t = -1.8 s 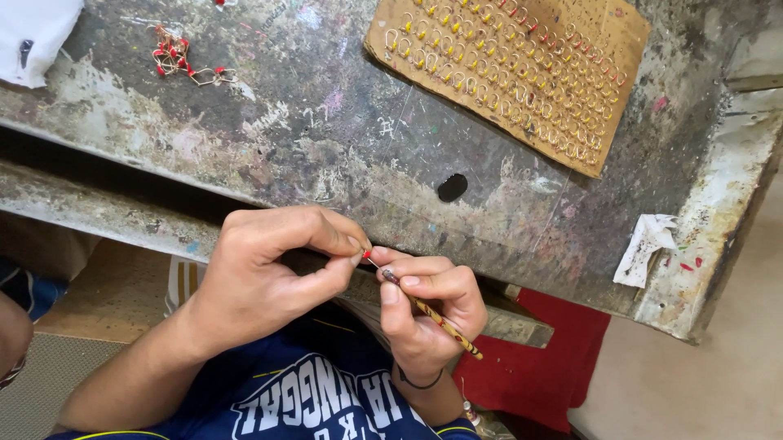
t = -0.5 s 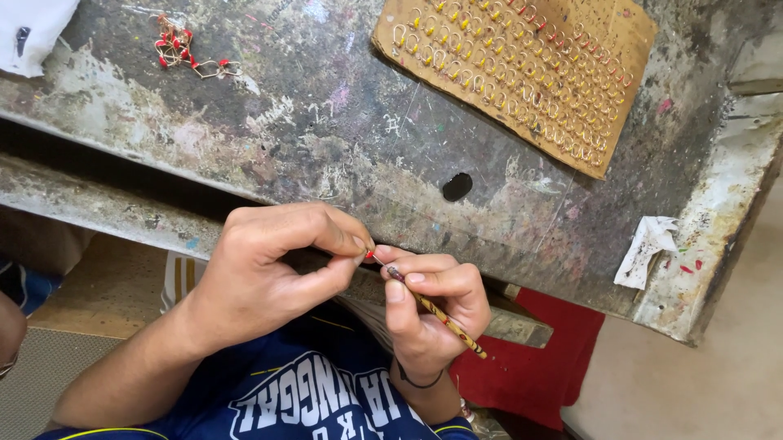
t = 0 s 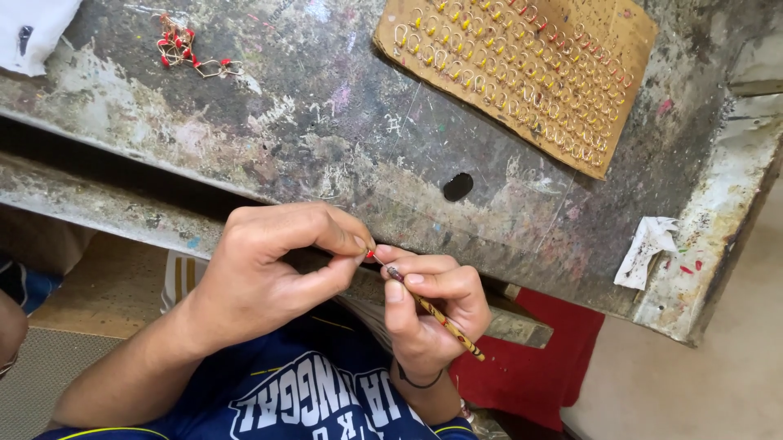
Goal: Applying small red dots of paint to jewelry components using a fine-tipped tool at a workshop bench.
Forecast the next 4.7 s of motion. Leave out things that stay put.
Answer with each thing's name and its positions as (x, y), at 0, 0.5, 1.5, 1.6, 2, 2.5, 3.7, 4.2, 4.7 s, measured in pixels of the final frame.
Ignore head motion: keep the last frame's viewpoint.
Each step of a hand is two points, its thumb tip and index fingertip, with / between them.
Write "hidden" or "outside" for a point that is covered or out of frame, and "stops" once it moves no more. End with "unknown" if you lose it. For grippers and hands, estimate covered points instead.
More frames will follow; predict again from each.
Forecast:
fine-tipped paint tool with patterned yellow handle: (432, 312) (431, 311) (431, 311) (430, 311) (431, 309) (648, 309) (527, 242) (555, 308) (425, 326)
gold earring hook with red tip: (369, 254) (369, 253) (369, 253) (368, 254) (367, 254) (363, 259) (365, 263) (359, 267) (355, 269)
left hand: (357, 252)/(353, 259) (357, 252)/(353, 259) (357, 252)/(353, 259) (356, 252)/(352, 259) (354, 252)/(350, 259) (350, 252)/(352, 260) (354, 257)/(357, 267) (346, 259)/(347, 267) (337, 261)/(339, 269)
right hand: (393, 278)/(413, 286) (393, 280)/(413, 285) (393, 279)/(412, 286) (392, 280)/(412, 286) (395, 281)/(416, 285) (638, 264)/(649, 277) (503, 219)/(506, 220) (515, 275)/(532, 278) (382, 302)/(408, 305)

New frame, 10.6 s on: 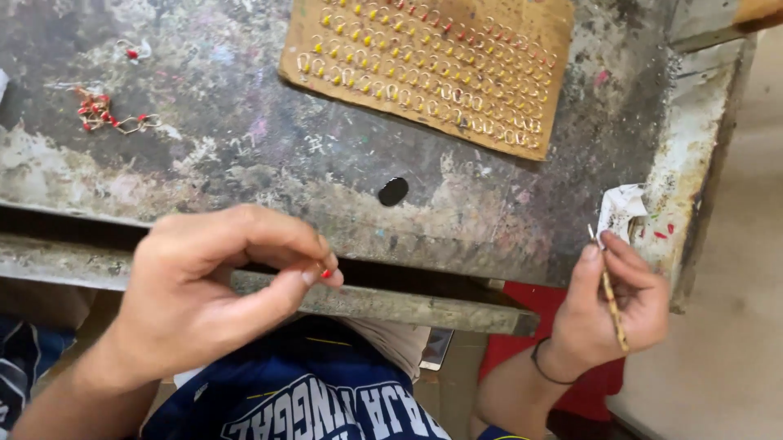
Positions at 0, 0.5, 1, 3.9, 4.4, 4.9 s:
fine-tipped paint tool with patterned yellow handle: (609, 293) (645, 285) (651, 310) (627, 310) (627, 311) (621, 324)
gold earring hook with red tip: (325, 271) hidden hidden (478, 26) stops
right hand: (594, 246)/(604, 258) (629, 250)/(636, 254) (642, 278)/(641, 281) (616, 276)/(618, 278) (618, 277)/(619, 280) (609, 290)/(616, 292)

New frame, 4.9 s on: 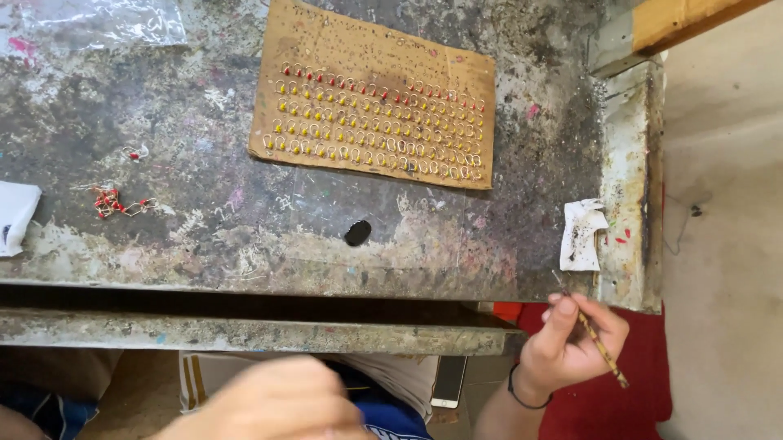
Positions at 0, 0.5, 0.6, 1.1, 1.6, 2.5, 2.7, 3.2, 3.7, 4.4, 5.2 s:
fine-tipped paint tool with patterned yellow handle: (591, 332) (520, 349) (518, 348) (517, 348) (518, 351) (514, 344) stops
bunch of gold hooks with red tips: (115, 203) (115, 203) (124, 204) (165, 209) (203, 214) (126, 213) (124, 211) hidden hidden (110, 214) (91, 241)
left hand: outside/(365, 439) (164, 196)/(129, 149) (166, 210)/(149, 168) (147, 217)/(177, 198) (219, 233)/(203, 199) (126, 216)/(122, 198) (113, 196)/(117, 195) (103, 173)/(127, 180) (162, 197)/(175, 194) (80, 209)/(88, 221) (81, 236)/(76, 245)
right hand: (573, 301)/(582, 302) (499, 326)/(507, 326) stops

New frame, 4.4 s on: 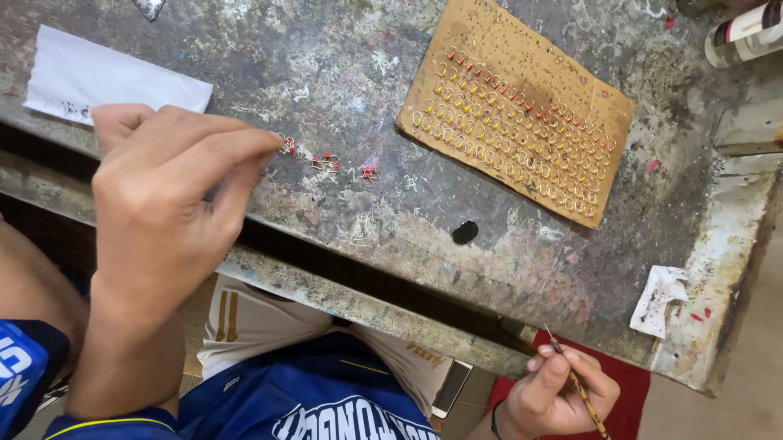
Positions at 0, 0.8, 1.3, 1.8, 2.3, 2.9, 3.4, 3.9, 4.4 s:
fine-tipped paint tool with patterned yellow handle: (577, 383) (577, 385) (580, 389) (579, 389) (581, 391) (579, 388) (581, 391) (582, 391) (603, 390)
bunch of gold hooks with red tips: (286, 147) (256, 166) (268, 166) (278, 166) stops
left hand: (267, 134)/(276, 149) (255, 160)/(252, 167) (273, 167)/(284, 158) (292, 188)/(301, 179) (373, 208)/(383, 213) (390, 214)/(397, 214) (378, 209)/(404, 215) (380, 214)/(394, 211) (379, 230)/(383, 229)

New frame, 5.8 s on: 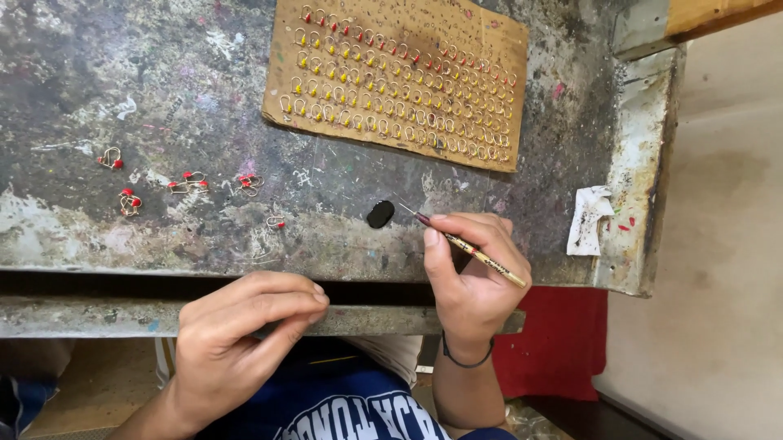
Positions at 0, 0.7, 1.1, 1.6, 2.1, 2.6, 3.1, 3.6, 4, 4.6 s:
fine-tipped paint tool with patterned yellow handle: (465, 246) (411, 328) (407, 327) (405, 326) (404, 325) (403, 326) (404, 326) (403, 326) (418, 333) (454, 245)
left hand: (320, 309)/(323, 310) (326, 292)/(328, 300) (330, 291)/(326, 297) (331, 291)/(325, 296) (331, 289)/(325, 297) (331, 291)/(325, 296) (330, 291)/(325, 296) (330, 291)/(324, 296) (328, 292)/(325, 298) (323, 289)/(326, 296)
right hand: (433, 227)/(436, 225) (373, 308)/(395, 311) (367, 309)/(390, 313) (365, 308)/(387, 312) (364, 307)/(387, 310) (363, 307)/(384, 311) (363, 309)/(384, 312) (363, 310)/(384, 312) (382, 312)/(401, 312) (423, 224)/(422, 224)

